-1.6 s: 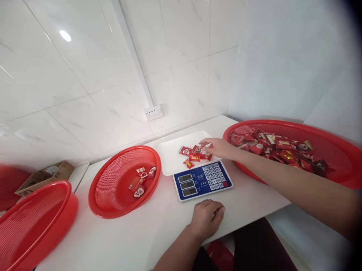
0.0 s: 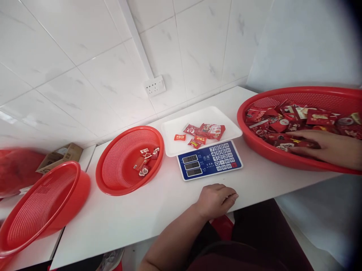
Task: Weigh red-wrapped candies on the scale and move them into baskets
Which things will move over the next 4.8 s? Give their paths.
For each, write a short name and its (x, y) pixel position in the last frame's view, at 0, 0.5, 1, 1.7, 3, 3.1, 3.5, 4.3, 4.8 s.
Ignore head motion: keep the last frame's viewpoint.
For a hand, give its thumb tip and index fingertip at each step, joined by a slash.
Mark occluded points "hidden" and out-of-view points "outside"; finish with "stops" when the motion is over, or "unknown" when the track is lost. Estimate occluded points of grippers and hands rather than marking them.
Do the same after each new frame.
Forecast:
red perforated basket: (78, 194) (78, 194) (75, 198) (71, 203) (122, 166) stops
small red and white candy packet: (191, 129) (191, 129) (191, 129) (191, 129) (191, 129) (191, 129) (193, 130) (138, 150) (138, 150)
small orange-red candy: (180, 138) (180, 138) (180, 138) (180, 138) hidden hidden (183, 140) (138, 162) (138, 162)
left hand: (236, 196)/(236, 196) (236, 195)/(237, 196) (227, 190)/(230, 188) (92, 178)/(85, 179) (185, 142)/(192, 127) (187, 140)/(193, 123) (193, 131)/(190, 127) (205, 142)/(195, 136) (208, 141)/(209, 126)

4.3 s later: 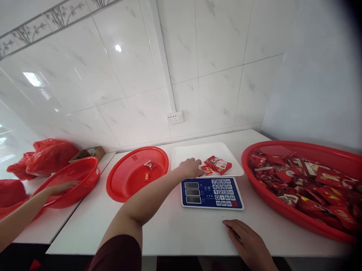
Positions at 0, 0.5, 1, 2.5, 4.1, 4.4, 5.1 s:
red candy with gold lettering: (207, 170) (208, 164) (210, 159) hidden (137, 193) stops
left hand: (208, 172)/(201, 164) (212, 172)/(215, 158) (214, 159)/(210, 158) (209, 201)/(214, 198) (205, 205)/(211, 207) stops

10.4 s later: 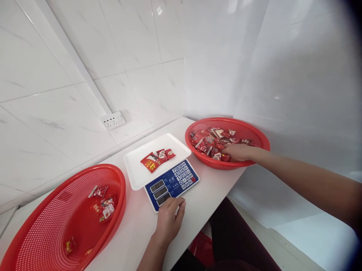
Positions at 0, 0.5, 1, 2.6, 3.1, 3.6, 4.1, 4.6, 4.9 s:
red packet with white stripe: hidden (224, 139) (190, 146) (167, 164) stops
dark red and black candy: hidden hidden hidden hidden hidden (232, 144) (186, 222) (186, 222) (191, 229)
bright red wrapped candy: hidden hidden hidden hidden hidden (238, 142) (196, 209) stops
left hand: (182, 203)/(186, 202) (183, 203)/(186, 202) (182, 204)/(185, 204) (182, 203)/(186, 202) (181, 202)/(186, 202) (195, 211)/(195, 200) (189, 223)/(187, 218) (191, 225)/(186, 220) (196, 232)/(192, 223)
right hand: (229, 159)/(226, 157) (225, 137)/(223, 135) (188, 148)/(185, 141) (238, 157)/(240, 156) (238, 147)/(231, 148) (234, 142)/(234, 139) (194, 212)/(192, 209) (196, 209)/(191, 202) (195, 208)/(190, 201)

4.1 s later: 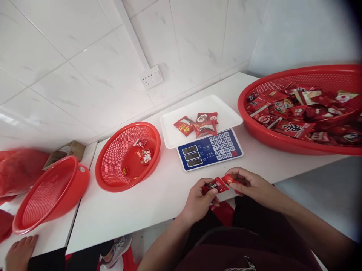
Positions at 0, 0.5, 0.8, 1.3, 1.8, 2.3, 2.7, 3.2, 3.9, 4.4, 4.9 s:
red perforated basket: (50, 196) (50, 196) (50, 196) (50, 196) (50, 196) (50, 196) (50, 196) (101, 180) (115, 167) stops
red packet with yellow print: (184, 126) (184, 126) (184, 126) (184, 126) (184, 126) (184, 126) (184, 126) (184, 126) (184, 122) (163, 142) (141, 163)
red packet with round white label: (202, 118) (202, 118) (202, 118) (202, 118) (202, 118) (202, 118) (202, 118) (202, 118) (202, 118) (202, 118) (193, 116)
dark red and black candy: (215, 186) (215, 186) (219, 193) (233, 180) hidden hidden hidden hidden hidden hidden hidden
bright red wrapped candy: (230, 179) (234, 176) (232, 178) (246, 175) hidden hidden hidden hidden hidden hidden hidden
left hand: (219, 188)/(216, 184) (221, 191)/(215, 184) (224, 197)/(222, 189) (228, 194)/(219, 175) (180, 165)/(175, 155) (216, 138)/(208, 125) (214, 141)/(201, 124) (147, 162)/(137, 153) (181, 122)/(179, 114) (171, 122)/(165, 111) (220, 117)/(212, 114)
right hand: (228, 181)/(225, 178) (230, 179)/(224, 172) (228, 178)/(223, 171) (238, 174)/(229, 169) unknown

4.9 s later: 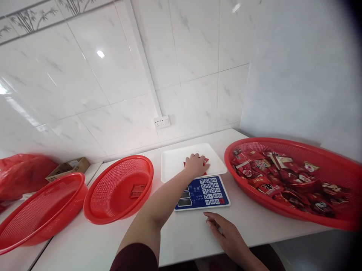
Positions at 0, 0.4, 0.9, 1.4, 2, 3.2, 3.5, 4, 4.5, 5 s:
dark red packet with white emblem: (206, 162) (186, 154) (146, 178) stops
red packet with round white label: (188, 158) (183, 156) (147, 174) (111, 193) stops
red packet with white stripe: (198, 166) (181, 159) (124, 203) stops
red packet with black and white lettering: hidden hidden hidden hidden hidden (201, 160) (208, 152) (252, 157) hidden hidden
left hand: (210, 164)/(206, 160) (186, 153)/(185, 154) (145, 166)/(142, 161) (197, 207)/(203, 206) (200, 212)/(206, 212) (200, 211)/(205, 211) (201, 212)/(206, 213) (200, 210)/(205, 211) stops
right hand: (209, 220)/(202, 214) (209, 221)/(202, 217) (227, 204)/(217, 198) unknown

